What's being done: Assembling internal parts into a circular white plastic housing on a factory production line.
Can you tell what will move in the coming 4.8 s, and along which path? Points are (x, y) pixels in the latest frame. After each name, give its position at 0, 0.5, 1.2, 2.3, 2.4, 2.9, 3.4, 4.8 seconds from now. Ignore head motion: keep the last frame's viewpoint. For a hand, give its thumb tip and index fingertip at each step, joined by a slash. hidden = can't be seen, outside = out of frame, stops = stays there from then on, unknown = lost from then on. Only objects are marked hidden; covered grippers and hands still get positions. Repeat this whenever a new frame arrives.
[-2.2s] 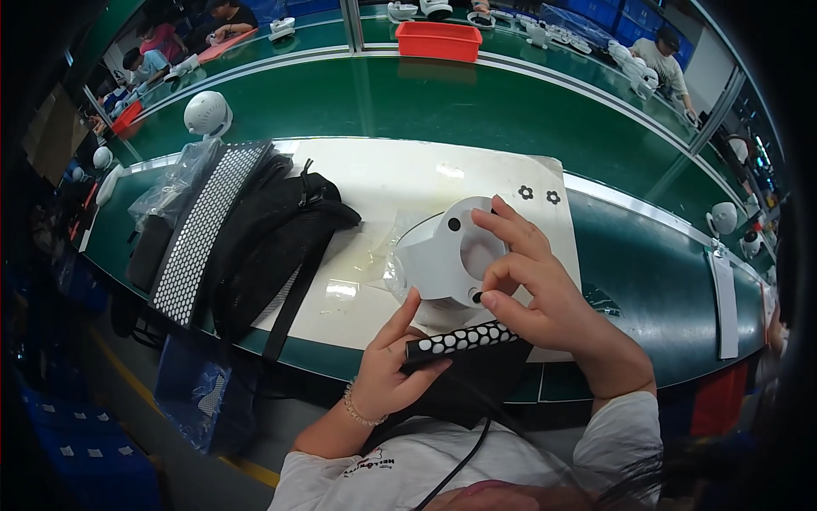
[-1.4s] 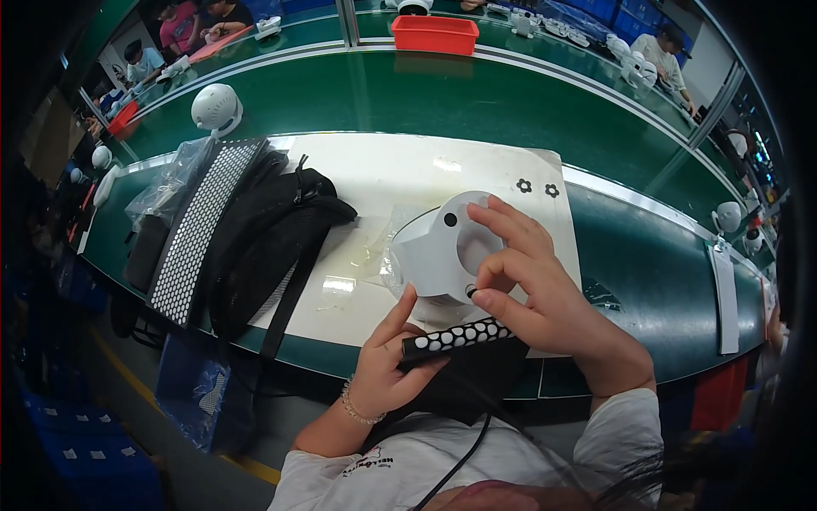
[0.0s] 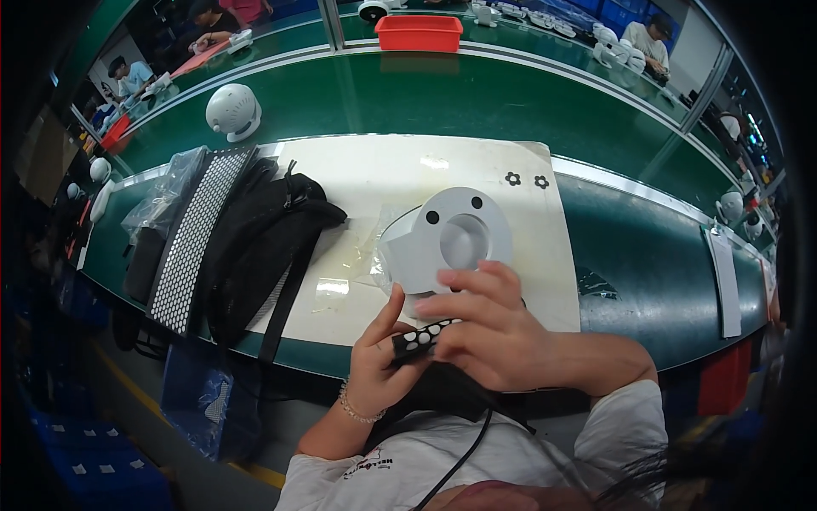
white round plastic housing: (447, 241) (447, 241) (473, 251) (612, 123) (690, 166) stops
black sheet of adhesive pads: (431, 347) (459, 345) (454, 348) (457, 349) (454, 351) (452, 351) (451, 349) (446, 354)
left hand: (428, 354)/(429, 333) (426, 352)/(424, 334) (424, 354)/(419, 334) (428, 353)/(420, 311) (424, 352)/(417, 314) (421, 351)/(411, 324) (421, 352)/(412, 327) (417, 353)/(408, 330)
right hand: (454, 347)/(455, 344) (508, 272)/(507, 266) (489, 282)/(473, 228) (559, 161)/(558, 154) (544, 165)/(543, 154) (536, 170)/(536, 151) (535, 170)/(535, 151) (529, 170)/(531, 154)

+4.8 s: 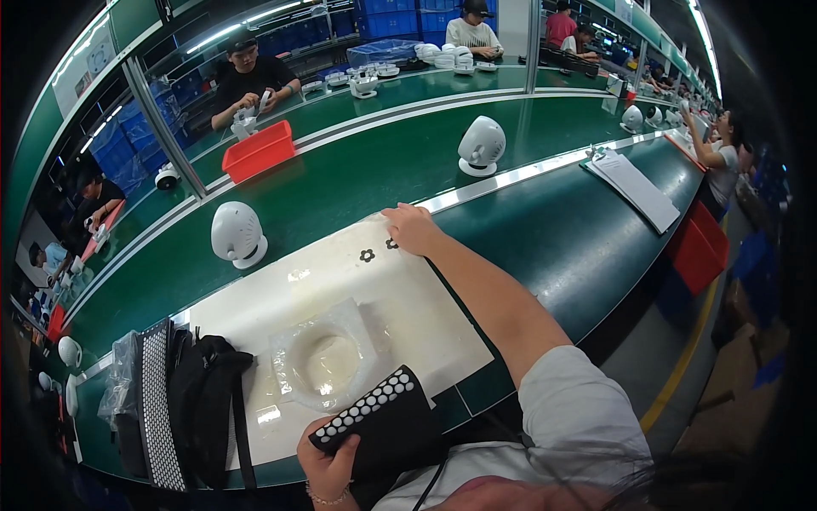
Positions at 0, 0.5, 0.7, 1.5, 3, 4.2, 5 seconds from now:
white round plastic housing: (237, 234) (237, 234) (237, 234) (268, 215) (315, 358) stops
left hand: (356, 436)/(337, 422) (356, 435)/(337, 421) (356, 435)/(338, 421) (368, 434)/(356, 420) (352, 432)/(316, 412) (351, 433)/(340, 433) (357, 433)/(349, 433)
right hand: (390, 229)/(386, 213) (376, 232)/(388, 210) (377, 228)/(384, 207) (295, 260)/(295, 245) (397, 388)/(380, 360) (399, 399)/(401, 389) (395, 425)/(383, 428)

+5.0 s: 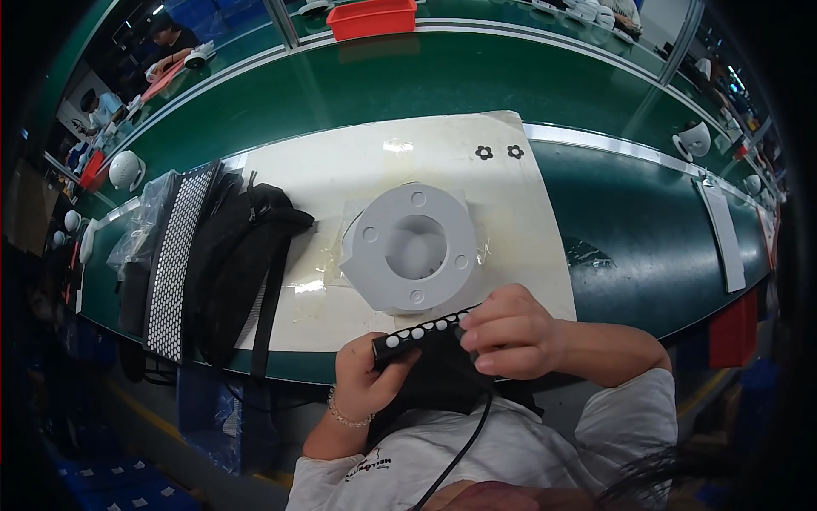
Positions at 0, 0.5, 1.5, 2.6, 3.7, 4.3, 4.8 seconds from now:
black sheet of adhesive pads: (434, 354) (438, 357) (451, 354) (442, 350) (433, 356) (435, 355) (453, 353)
small black round pad: hidden hidden (407, 190) hidden (439, 204) stops
right hand: (472, 359)/(466, 362) (475, 307)/(471, 305) (423, 235)/(398, 192) (441, 298)/(444, 289) (449, 337)/(440, 322) (459, 346)/(462, 340) (485, 277)/(478, 264)

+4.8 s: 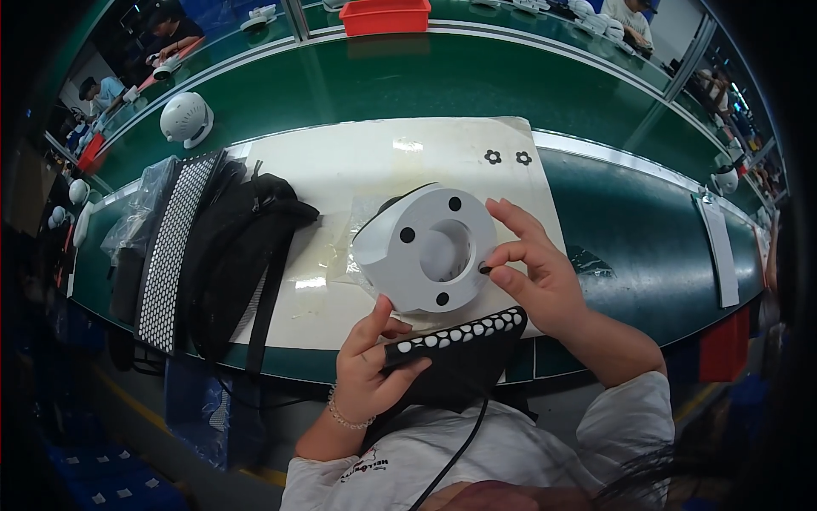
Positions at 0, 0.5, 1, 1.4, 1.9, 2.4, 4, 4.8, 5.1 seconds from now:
white round plastic housing: (426, 249) (426, 249) (449, 204) (593, 93) (738, 160) stops
black sheet of adhesive pads: (457, 354) (458, 352) (458, 352) (458, 351) (449, 352) (445, 351) (439, 351) (444, 353) (451, 353)
small black round pad: (454, 203) (454, 203) (493, 145) hidden hidden hidden hidden hidden hidden
small black round pad: (407, 235) (407, 235) (460, 175) hidden hidden hidden hidden hidden hidden
small black round pad: (442, 299) (442, 299) (502, 246) hidden hidden hidden hidden hidden hidden
left hand: (424, 363)/(415, 343) (423, 359)/(415, 344) (424, 361)/(418, 341) (423, 362)/(400, 355) (417, 356)/(410, 332) (412, 349)/(402, 325) (407, 349)/(392, 322) (411, 350)/(397, 322) (417, 353)/(401, 322)
right hand: (495, 278)/(488, 265) (502, 281)/(507, 227) (527, 196)/(513, 191) (570, 128)/(568, 124) (506, 144)/(501, 137) (495, 152)/(494, 145) (490, 149)/(494, 135) stops

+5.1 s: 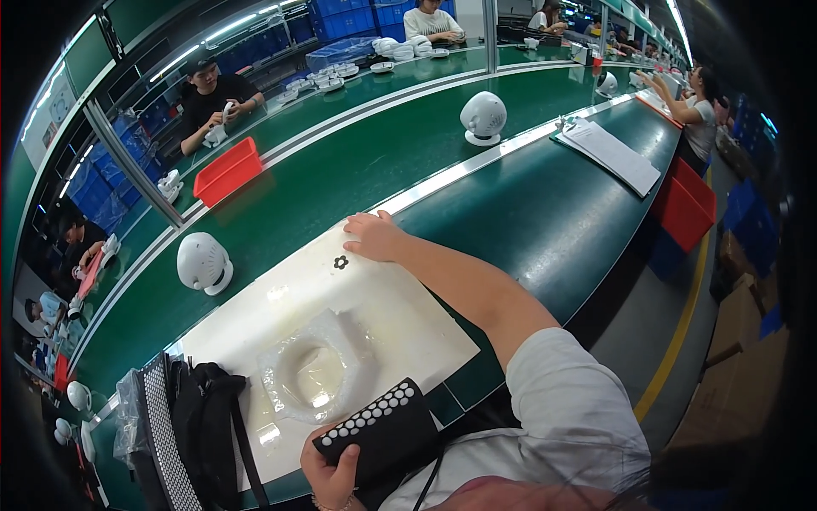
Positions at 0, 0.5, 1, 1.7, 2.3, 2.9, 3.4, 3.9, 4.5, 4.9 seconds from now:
white round plastic housing: (204, 263) (204, 263) (204, 263) (204, 263) (204, 263) (204, 263) (204, 263) (204, 263) (307, 193) (302, 197)
right hand: (346, 247)/(347, 231) (348, 247)/(349, 232) (349, 247)/(349, 230) (348, 247)/(348, 232) (347, 247)/(347, 231) (347, 247)/(346, 232) (345, 248)/(346, 233) (343, 248)/(344, 232) (310, 232)/(320, 208) (316, 198)/(316, 188)

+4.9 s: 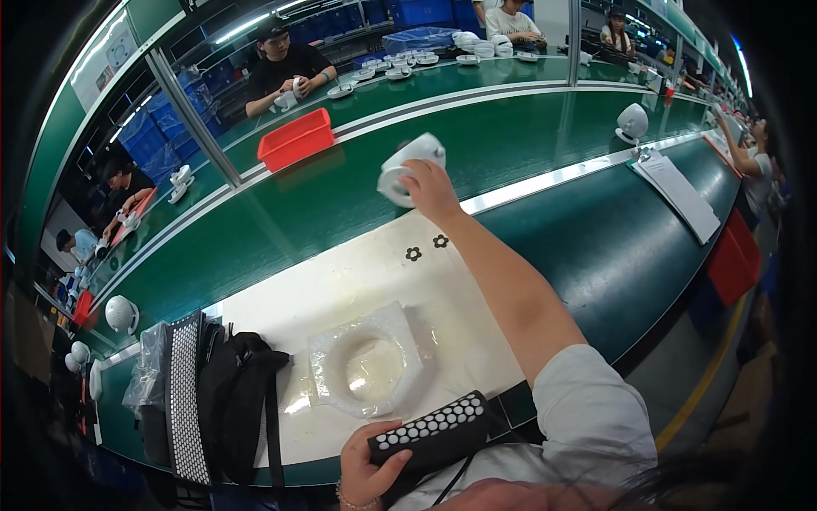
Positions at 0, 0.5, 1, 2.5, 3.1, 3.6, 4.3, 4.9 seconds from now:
white round plastic housing: (411, 170) (346, 367) (355, 362) stops
black sheet of adhesive pads: (431, 436) (425, 434) (393, 436) (406, 437) (407, 442) (404, 447) (397, 448) (414, 438)
left hand: (412, 451)/(397, 425) (400, 447)/(384, 424) (361, 442)/(350, 434) (381, 442)/(371, 439) (390, 443)/(381, 438) (395, 446)/(384, 446) (392, 445)/(379, 442) (392, 445)/(367, 440)
right hand: (403, 179)/(404, 168) (346, 331)/(345, 309) (433, 426)/(403, 387) (442, 400)/(433, 386) (437, 421)/(418, 428) (440, 443)/(416, 456) (434, 443)/(409, 457) (366, 321)/(341, 251)

